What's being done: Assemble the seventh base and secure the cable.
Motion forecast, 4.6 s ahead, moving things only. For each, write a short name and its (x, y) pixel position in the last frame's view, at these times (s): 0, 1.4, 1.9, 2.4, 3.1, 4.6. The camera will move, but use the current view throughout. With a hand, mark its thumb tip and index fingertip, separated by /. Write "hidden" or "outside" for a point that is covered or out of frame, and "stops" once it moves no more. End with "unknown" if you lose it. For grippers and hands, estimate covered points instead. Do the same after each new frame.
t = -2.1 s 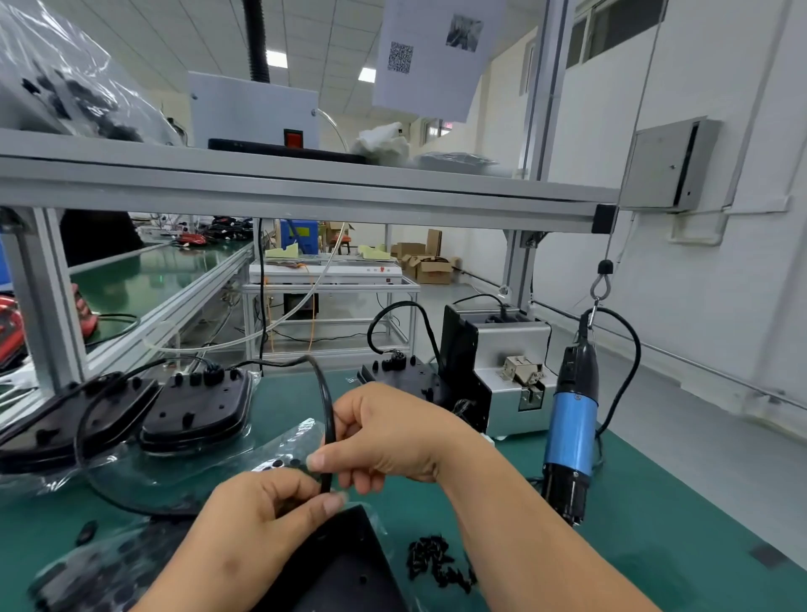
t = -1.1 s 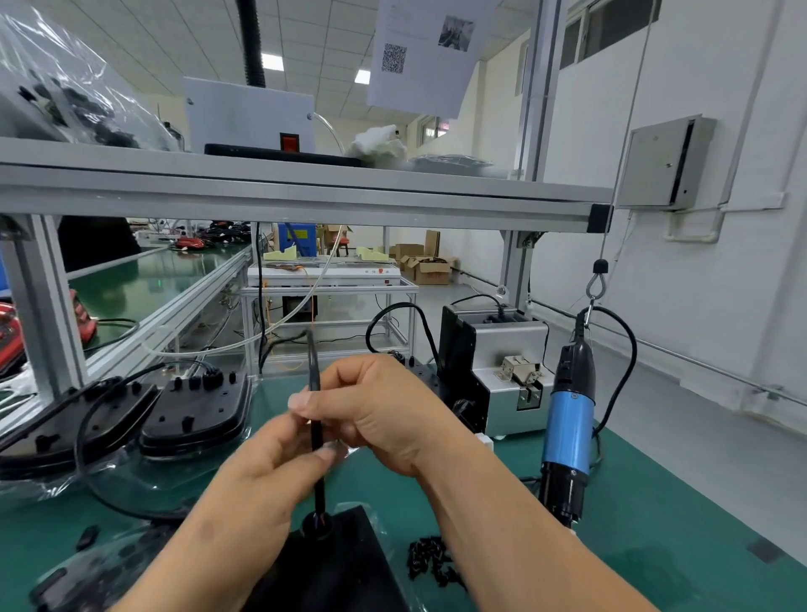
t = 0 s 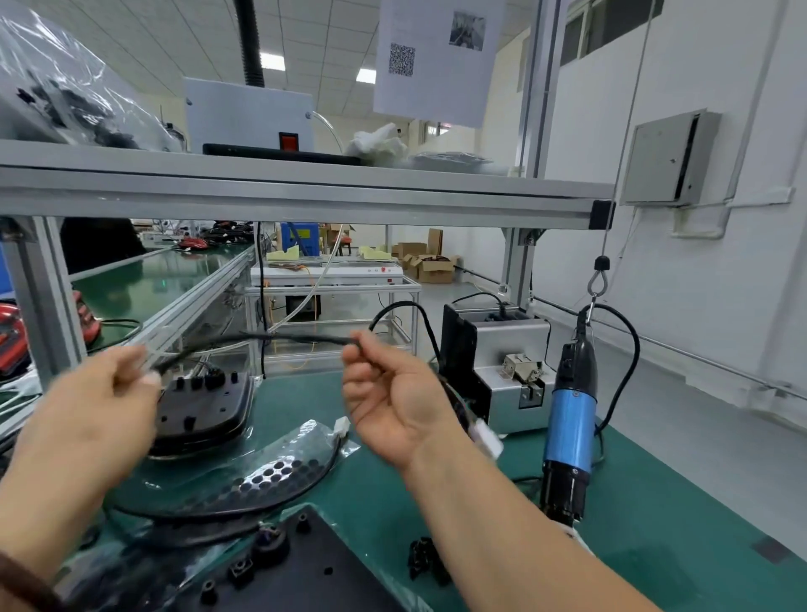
black plastic lamp base: (296, 580) (296, 580) (296, 580) (296, 580) outside outside
black cable with white connector: (240, 337) (277, 383) (279, 386) (259, 394) (272, 507) (85, 545)
left hand: (153, 354)/(153, 336) (268, 385)/(257, 402) (266, 386)/(250, 412) (245, 388)/(240, 324) (279, 485)/(293, 477) (254, 603)/(285, 584)
right hand: (350, 338)/(348, 341) (408, 321)/(415, 332) (406, 326)/(412, 336) (385, 338)/(381, 343) (277, 557)/(267, 524) (307, 516)/(289, 527)

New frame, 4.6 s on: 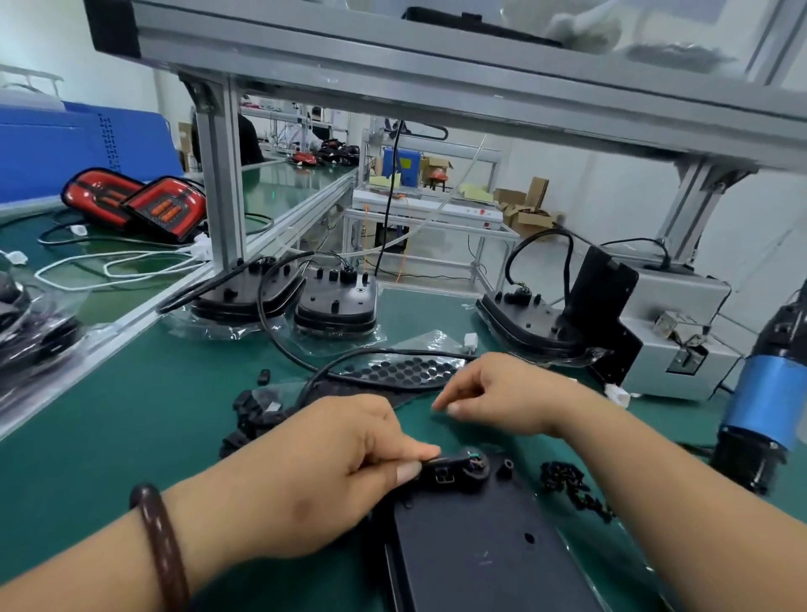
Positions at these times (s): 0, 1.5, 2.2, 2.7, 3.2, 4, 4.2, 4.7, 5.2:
black plastic lamp base: (485, 549) (503, 607) stops
black cable with white connector: (334, 363) (372, 463) (372, 463) (372, 463) (372, 463) (448, 472) (449, 476) (456, 478) (449, 475)
small black cable clamp: hidden (438, 318) (448, 341) (437, 351) (434, 380) (452, 434) (448, 435) (447, 452) (450, 458)
left hand: (431, 461)/(457, 456) (430, 317)/(434, 318) (434, 348)/(452, 338) (428, 359)/(440, 348) (432, 375)/(417, 351) (445, 463)/(432, 445) (446, 464)/(438, 442) (445, 455)/(426, 439) (446, 459)/(440, 452)
right hand: (444, 411)/(428, 415) (433, 330)/(429, 314) (451, 348)/(430, 330) (443, 354)/(422, 340) (425, 369)/(425, 372) (442, 426)/(456, 433) (440, 423)/(453, 431) (439, 449)/(448, 453) (446, 453)/(456, 458)

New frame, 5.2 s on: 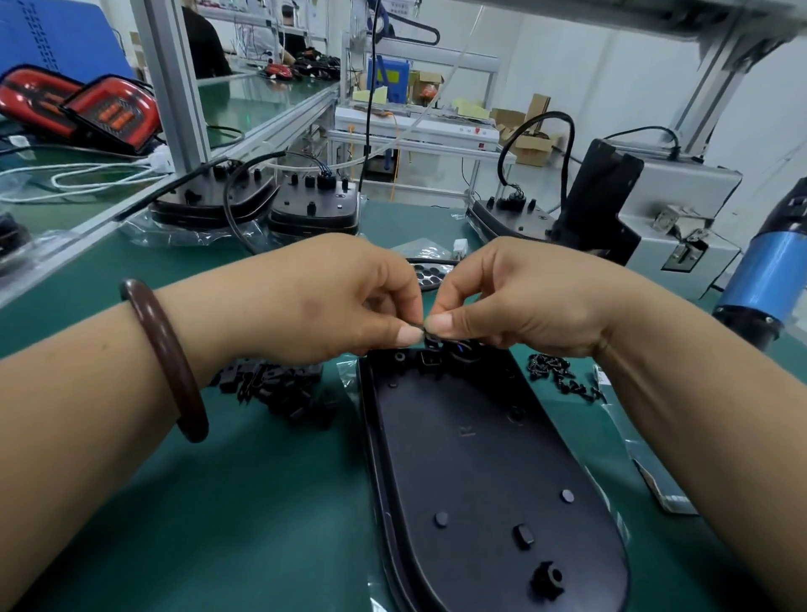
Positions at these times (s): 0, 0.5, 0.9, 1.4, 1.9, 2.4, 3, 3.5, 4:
black cable with white connector: (422, 333) (408, 243) (417, 243) (422, 243) (422, 240) (395, 306) (395, 318) (371, 251) (383, 251)
small black cable clamp: (431, 341) (437, 344) (439, 349) (449, 350) (452, 339) (448, 335) (440, 337) hidden hidden
small black screw: hidden hidden hidden hidden (528, 337) (452, 319) (446, 323) (442, 327) hidden
left hand: (427, 341)/(421, 335) (450, 367)/(434, 348) (448, 370)/(446, 354) (474, 371)/(434, 346) (469, 351)/(465, 324) (449, 352)/(440, 332) (451, 344)/(436, 341) (445, 340)/(436, 339) (439, 333)/(446, 327)
right hand: (427, 337)/(437, 341) (438, 330)/(445, 333) (543, 320)/(551, 322) (524, 375)/(521, 364) (526, 336)/(528, 334) (456, 325)/(448, 315) (435, 334)/(449, 334) (440, 341)/(453, 336) (438, 318)/(441, 324)

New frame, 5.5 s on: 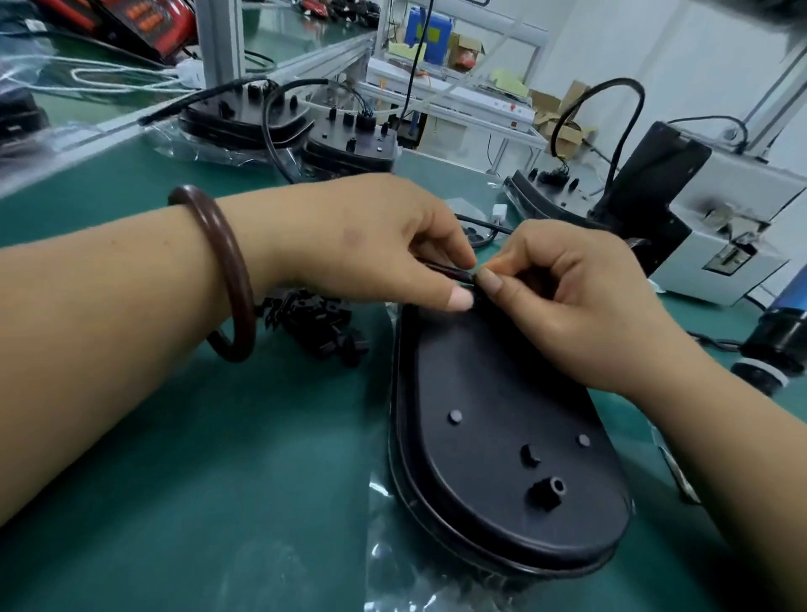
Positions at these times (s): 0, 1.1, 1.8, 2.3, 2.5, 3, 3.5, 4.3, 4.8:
black cable with white connector: (441, 269) (448, 269) (359, 178) (358, 186) (354, 191) (441, 196) (422, 192) (350, 178) (349, 178)
blue and black electric screwdriver: (792, 303) (792, 303) (792, 303) (792, 303) (792, 303) outside outside outside outside
left hand: (476, 294)/(481, 275) (507, 306)/(506, 266) (497, 302)/(492, 276) (493, 304)/(484, 284) (494, 302)/(487, 283) (495, 302)/(488, 286) (494, 303)/(486, 289) (497, 305)/(491, 270) (504, 304)/(501, 268)
right hand: (478, 278)/(490, 291) (500, 300)/(501, 311) (549, 256)/(512, 253) (566, 229)/(545, 231) (583, 215)/(567, 214) outside (784, 258)/(793, 278) outside outside

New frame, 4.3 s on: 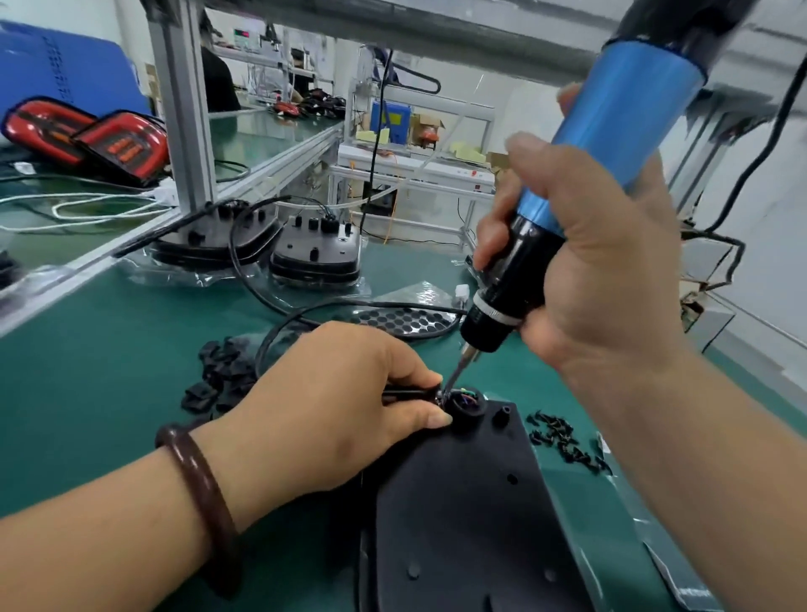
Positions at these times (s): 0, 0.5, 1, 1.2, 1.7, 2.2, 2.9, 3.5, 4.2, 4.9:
black cable with white connector: (303, 312) (301, 317) (303, 319) (302, 321) (303, 321) (305, 319) (306, 322) (308, 317) (322, 303) (361, 309)
blue and black electric screwdriver: (605, 139) (603, 150) (570, 143) (557, 147) (546, 146) (540, 146) (537, 154) (621, 144) (666, 140) (698, 304)
left hand: (454, 419)/(447, 378) (459, 420)/(454, 380) (459, 428)/(456, 384) (453, 426)/(451, 384) (457, 423)/(457, 372) (460, 425)/(479, 363) (458, 418)/(460, 368) (456, 433)/(466, 359) (465, 421)/(461, 371) (458, 431)/(447, 404)
right hand: (503, 148)/(549, 137) (505, 166)/(543, 152) (462, 170)/(500, 129) (453, 178)/(492, 137) (444, 204)/(465, 162) (438, 194)/(464, 146) (437, 207)/(456, 162) (521, 159)/(551, 156) (574, 161)/(603, 159) (641, 315)/(655, 314)

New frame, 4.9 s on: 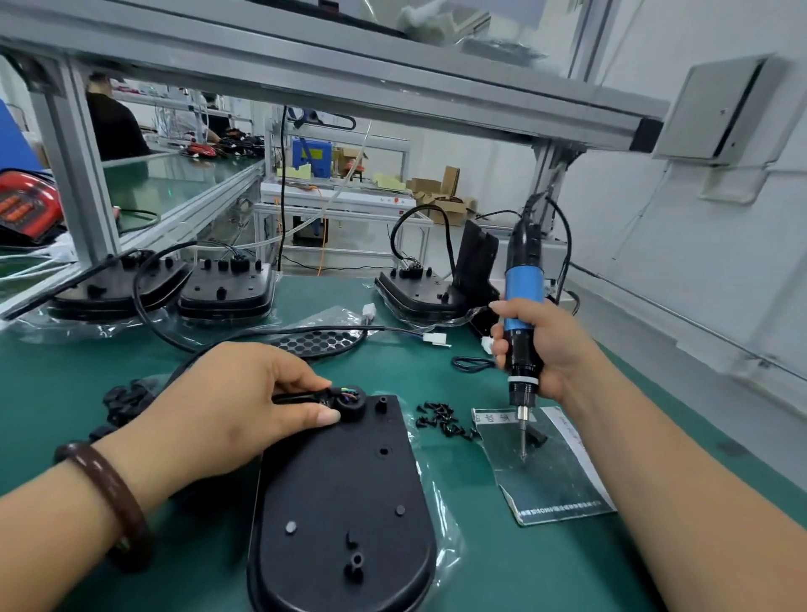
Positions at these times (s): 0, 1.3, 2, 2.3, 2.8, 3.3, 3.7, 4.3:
blue and black electric screwdriver: (525, 297) (568, 319) stops
clear sheet of black dot stickers: (303, 343) (274, 355) (269, 363) (275, 371) (268, 338) (375, 265) (304, 287) (314, 315)
left hand: (339, 422)/(330, 403) (259, 366)/(218, 342) (213, 356)/(178, 360) (255, 395)/(211, 382) (237, 317)/(246, 311) (245, 223)/(260, 253) (301, 285)/(286, 200) (309, 310)/(313, 270)
right hand: (488, 311)/(501, 308) (580, 252)/(599, 264) (339, 312)/(336, 318) (330, 329)/(332, 344) (286, 358)/(260, 313) (379, 206)/(366, 189) (298, 291)/(291, 254) (303, 299)/(301, 267)

